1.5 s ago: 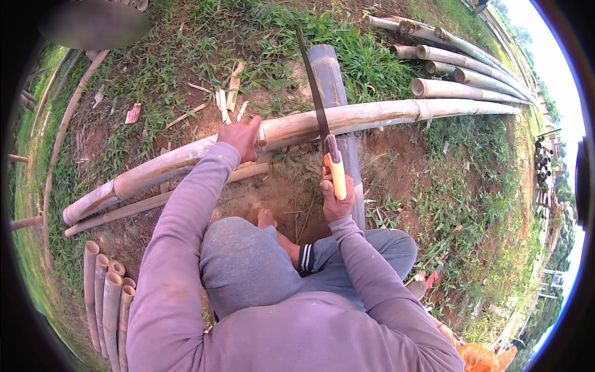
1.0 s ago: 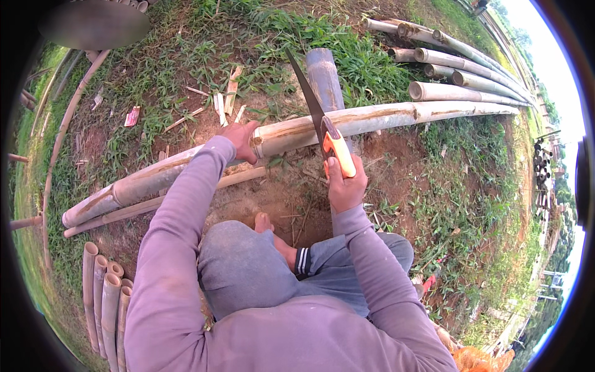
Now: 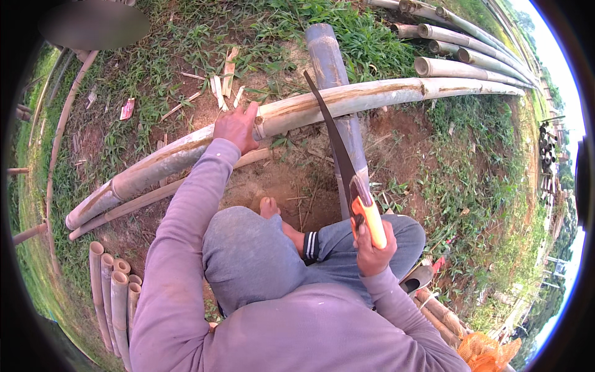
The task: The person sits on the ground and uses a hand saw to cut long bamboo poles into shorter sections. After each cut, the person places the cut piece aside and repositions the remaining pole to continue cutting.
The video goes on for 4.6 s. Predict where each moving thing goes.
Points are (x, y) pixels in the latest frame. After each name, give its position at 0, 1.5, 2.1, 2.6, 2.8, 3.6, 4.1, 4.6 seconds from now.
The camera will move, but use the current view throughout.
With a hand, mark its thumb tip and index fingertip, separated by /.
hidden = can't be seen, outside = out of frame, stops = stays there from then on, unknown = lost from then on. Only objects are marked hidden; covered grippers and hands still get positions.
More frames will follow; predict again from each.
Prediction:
hand saw with orange handle: (348, 170) (346, 181) (331, 130) (331, 124) (332, 112) (356, 187) stops
right hand: (360, 225)/(365, 219) (352, 231)/(361, 223) (339, 182)/(346, 174) (341, 176)/(349, 168) (342, 160)/(352, 155) (370, 247)/(377, 239) (366, 250)/(373, 242) (360, 243)/(368, 236)

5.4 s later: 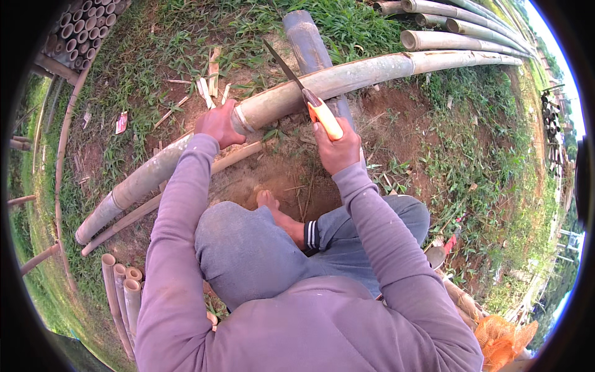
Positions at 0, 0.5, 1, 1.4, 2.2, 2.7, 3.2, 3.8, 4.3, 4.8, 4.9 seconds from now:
hand saw with orange handle: (303, 91) (303, 92) (300, 89) (304, 92) (331, 166) (329, 161) (324, 161) (321, 160) (296, 115) (289, 149) (289, 149)
long thick bamboo pole: (333, 80) (332, 80) (331, 81) (334, 83) (322, 84) (320, 83) (321, 83) (326, 85) (327, 82) (399, 57) (399, 57)
left hand: (241, 141)/(231, 108) (241, 143)/(231, 110) (241, 141)/(233, 106) (245, 139)/(235, 104) (238, 142)/(228, 108) (236, 143)/(225, 107) (236, 143)/(226, 108) (239, 141)/(229, 104) (232, 150)/(224, 113) (238, 200)/(219, 151) (197, 188)/(156, 168)
right hand: (317, 126)/(326, 127) (316, 130)/(325, 132) (313, 126)/(322, 127) (317, 129)/(326, 131) (352, 219)/(361, 215) (353, 218)/(362, 214) (344, 212)/(353, 205) (338, 216)/(346, 211) (309, 154)/(319, 152) (309, 139)/(303, 132) (318, 150)/(309, 144)

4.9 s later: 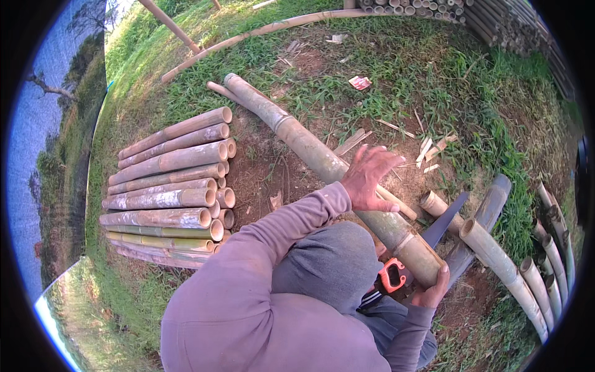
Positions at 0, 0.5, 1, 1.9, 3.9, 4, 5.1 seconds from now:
short thick bamboo section: (321, 160) (316, 166) (220, 181) (186, 186) hidden hidden hidden
left hand: (385, 200)/(386, 158) (309, 158)/(321, 160) (202, 168)/(201, 169) (251, 197)/(261, 161) (433, 208)/(456, 189) (440, 214)/(461, 194) (435, 217)/(447, 201)
right hand: (447, 268)/(442, 258) (455, 278)/(445, 266) (392, 163)/(384, 166) (423, 270)/(430, 263) (433, 278)/(436, 276) (433, 281)/(436, 279) (426, 282)/(429, 282)

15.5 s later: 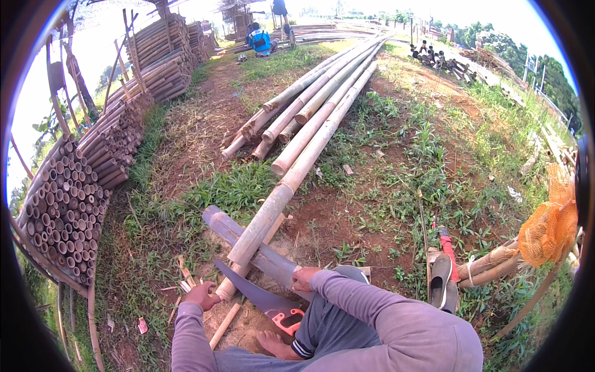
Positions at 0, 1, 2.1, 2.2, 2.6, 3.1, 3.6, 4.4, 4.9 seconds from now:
long thick bamboo pole: (299, 170) (299, 170) (248, 217) (227, 247) (182, 301) (192, 302) (174, 321) stops
thin bamboo stick: (216, 338) (216, 338) (216, 338) (216, 338) (216, 338) (216, 338) (184, 362) (167, 367) (158, 353)
left hand: (222, 299)/(213, 285) (220, 276)/(216, 272) (214, 325)/(197, 295) (196, 354)/(177, 324) outside (151, 352)/(160, 354) (220, 346)/(205, 341) (218, 334)/(206, 325) (209, 320)/(198, 312)
right hand: (294, 290)/(295, 282) (287, 288)/(291, 286) (288, 257)/(294, 255) (290, 235)/(294, 239) (231, 263)/(234, 261) (234, 339)/(231, 328) (272, 265)/(264, 251) (242, 301)/(227, 293) (235, 289)/(221, 281)

